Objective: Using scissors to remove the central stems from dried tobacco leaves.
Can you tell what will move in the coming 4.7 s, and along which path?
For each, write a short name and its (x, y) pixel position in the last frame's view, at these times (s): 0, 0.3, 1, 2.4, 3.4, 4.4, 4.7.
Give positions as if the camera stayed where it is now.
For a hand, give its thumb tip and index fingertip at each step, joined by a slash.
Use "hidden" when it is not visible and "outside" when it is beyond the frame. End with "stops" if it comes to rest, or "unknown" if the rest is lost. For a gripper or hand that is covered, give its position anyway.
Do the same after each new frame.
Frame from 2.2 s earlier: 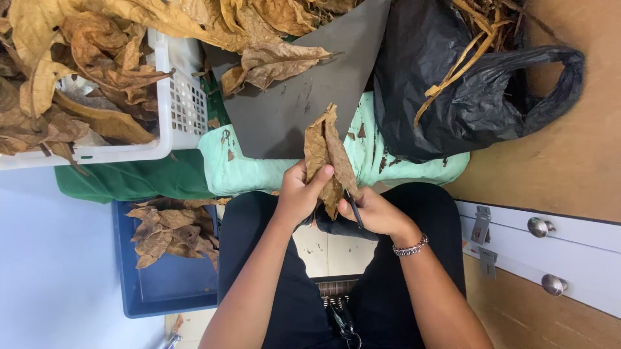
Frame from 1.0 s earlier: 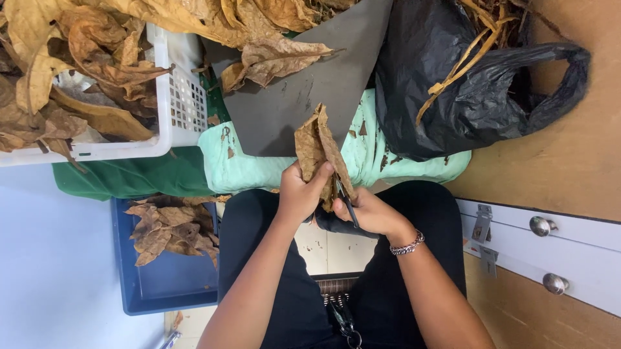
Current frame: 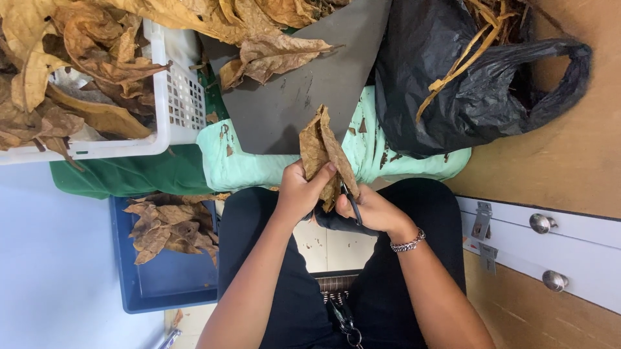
black-handled scissors: (351, 201) (352, 199) (368, 189) (406, 174) (347, 209) (349, 212) (348, 207)
dried tobacco leaf with stem: (325, 153) (325, 154) (333, 158) (339, 164) (331, 157) stops
left hand: (331, 165)/(334, 169) (331, 164)/(332, 165) (334, 165)/(330, 168) (338, 165)/(337, 165) (334, 162)/(333, 152) (331, 159)/(326, 152) (333, 162)/(331, 156)
right hand: (334, 192)/(349, 219) (334, 189)/(349, 215) (348, 196)/(336, 196) (376, 164)/(379, 151) (330, 229)/(351, 239) (333, 232)/(352, 244) (328, 223)/(350, 236)

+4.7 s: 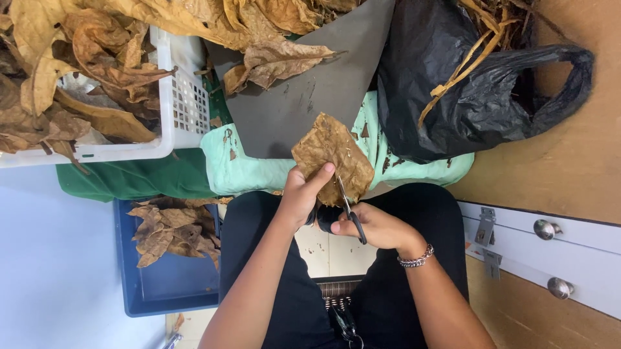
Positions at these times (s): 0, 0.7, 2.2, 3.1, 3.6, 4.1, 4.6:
black-handled scissors: (350, 211) (350, 210) (352, 201) (354, 200) (355, 199) (356, 198) (352, 204)
dried tobacco leaf with stem: (333, 160) (337, 160) (344, 158) (347, 159) (349, 161) (349, 161) (342, 168)
left hand: (335, 166)/(333, 160) (338, 169)/(335, 164) (343, 172)/(343, 169) (345, 175)/(346, 175) (351, 174)/(347, 182) (353, 173)/(341, 185) (341, 172)/(339, 174)
right hand: (330, 227)/(352, 241) (329, 222)/(353, 237) (331, 206)/(354, 229) (340, 199)/(356, 226) (343, 197)/(357, 225) (344, 196)/(358, 225) (337, 202)/(361, 226)

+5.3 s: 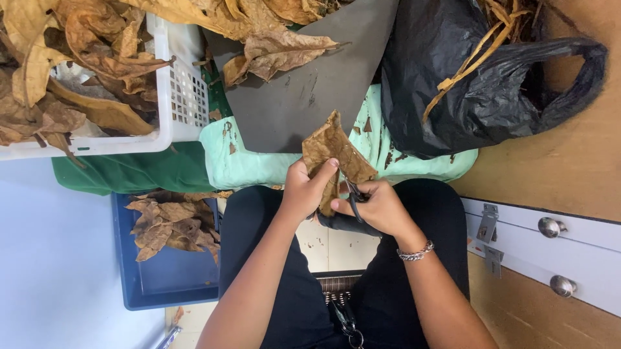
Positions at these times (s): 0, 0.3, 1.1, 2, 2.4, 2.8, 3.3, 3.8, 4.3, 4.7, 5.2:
right hand: (331, 203)/(349, 211) (331, 203)/(347, 215) (336, 197)/(340, 222) (338, 196)/(341, 224) (337, 194)/(340, 223) (336, 194)/(339, 223) (338, 183)/(345, 215) (335, 200)/(347, 217) (333, 204)/(344, 213) (336, 199)/(343, 211) (337, 199)/(346, 214)

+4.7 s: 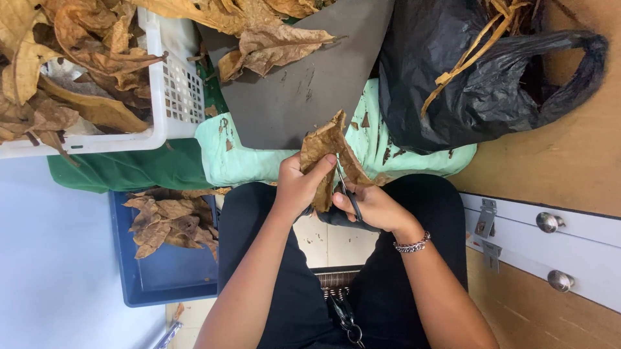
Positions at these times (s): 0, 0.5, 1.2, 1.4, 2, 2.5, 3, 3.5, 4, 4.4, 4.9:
black-handled scissors: (346, 189) (347, 190) (351, 187) (352, 186) (352, 191) (353, 192) (357, 199) (352, 199) (355, 201) stops
dried tobacco leaf with stem: (329, 151) (329, 152) (336, 161) (336, 161) (332, 175) (328, 187) (331, 182) (328, 183) (332, 186) stops
left hand: (332, 158)/(331, 159) (332, 157)/(329, 164) (340, 165)/(335, 174) (340, 170)/(340, 171) (334, 156)/(335, 155) (334, 158)/(339, 159) (332, 156)/(328, 144) (322, 151)/(328, 149) (328, 154)/(329, 153) (332, 158)/(336, 158) (329, 155)/(329, 147)
right hand: (334, 195)/(342, 207) (335, 196)/(344, 211) (336, 184)/(349, 214) (330, 181)/(344, 211) (337, 190)/(353, 211) (337, 190)/(354, 214) (338, 189)/(353, 215) (334, 195)/(355, 218) (336, 192)/(358, 216) (338, 192)/(359, 214) (340, 188)/(358, 214)

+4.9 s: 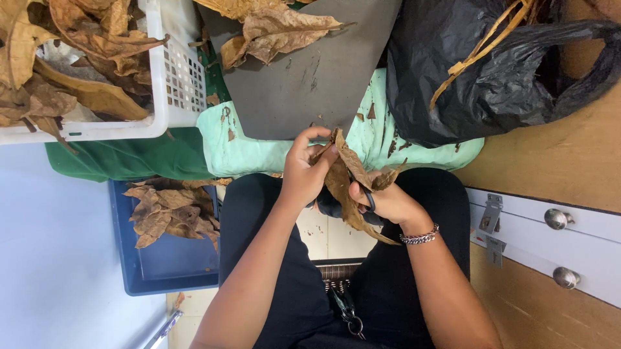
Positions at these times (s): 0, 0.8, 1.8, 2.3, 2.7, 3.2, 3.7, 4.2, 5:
black-handled scissors: (362, 191) (361, 188) (373, 186) (399, 208) (374, 155) (389, 151) (397, 159) (426, 154) (127, 204)
dried tobacco leaf with stem: (339, 180) (337, 182) (321, 175) (315, 176) (326, 188) (321, 190) (321, 179) (324, 177) (334, 176)
strip of dried tobacco leaf: hidden hidden hidden hidden hidden (371, 189) (376, 177) (382, 147) (137, 208)
left hand: (334, 147)/(333, 138) (339, 148)/(342, 147) (316, 135)/(317, 134) (302, 130)/(301, 128) (338, 150)/(339, 141) (323, 137)/(324, 132) (316, 130)/(317, 126) (319, 128)/(319, 125) (329, 123)/(328, 119)
right hand: (345, 180)/(362, 207) (350, 179)/(355, 202) (374, 179)/(356, 209) (382, 254)/(356, 236) (336, 158)/(339, 142) (354, 162)/(361, 163) (358, 160)/(369, 166) (343, 144)/(365, 153) (100, 218)/(105, 197)

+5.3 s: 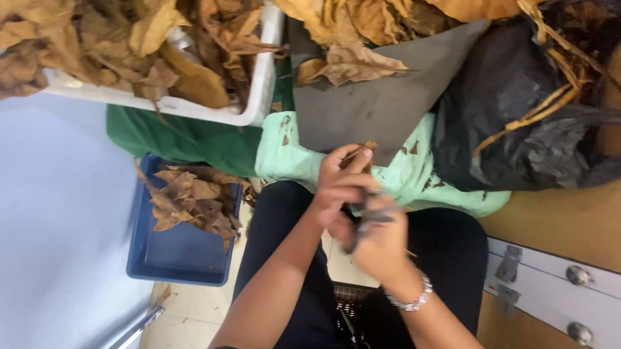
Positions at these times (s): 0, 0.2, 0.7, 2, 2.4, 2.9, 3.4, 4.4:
black-handled scissors: (361, 218) (420, 210) (379, 214) (412, 191) (415, 189) (427, 183) (393, 230) (389, 211)
dried tobacco leaf with stem: (369, 150) (369, 193) (354, 168) (375, 127) (374, 130) (390, 121) (377, 113) (378, 115)
left hand: (375, 150)/(369, 147) (379, 153)/(373, 147) (357, 147)/(352, 145) (395, 174)/(385, 173) (391, 175)/(388, 176) (397, 176)/(393, 176) (385, 163)/(382, 165) (393, 173)/(385, 168)
right hand: (315, 213)/(327, 214) (387, 202)/(396, 189) (362, 210)/(367, 203) (391, 181)/(395, 178) (394, 178)/(397, 178) (398, 176)/(399, 179) (373, 229)/(375, 231) (365, 211)/(374, 224)

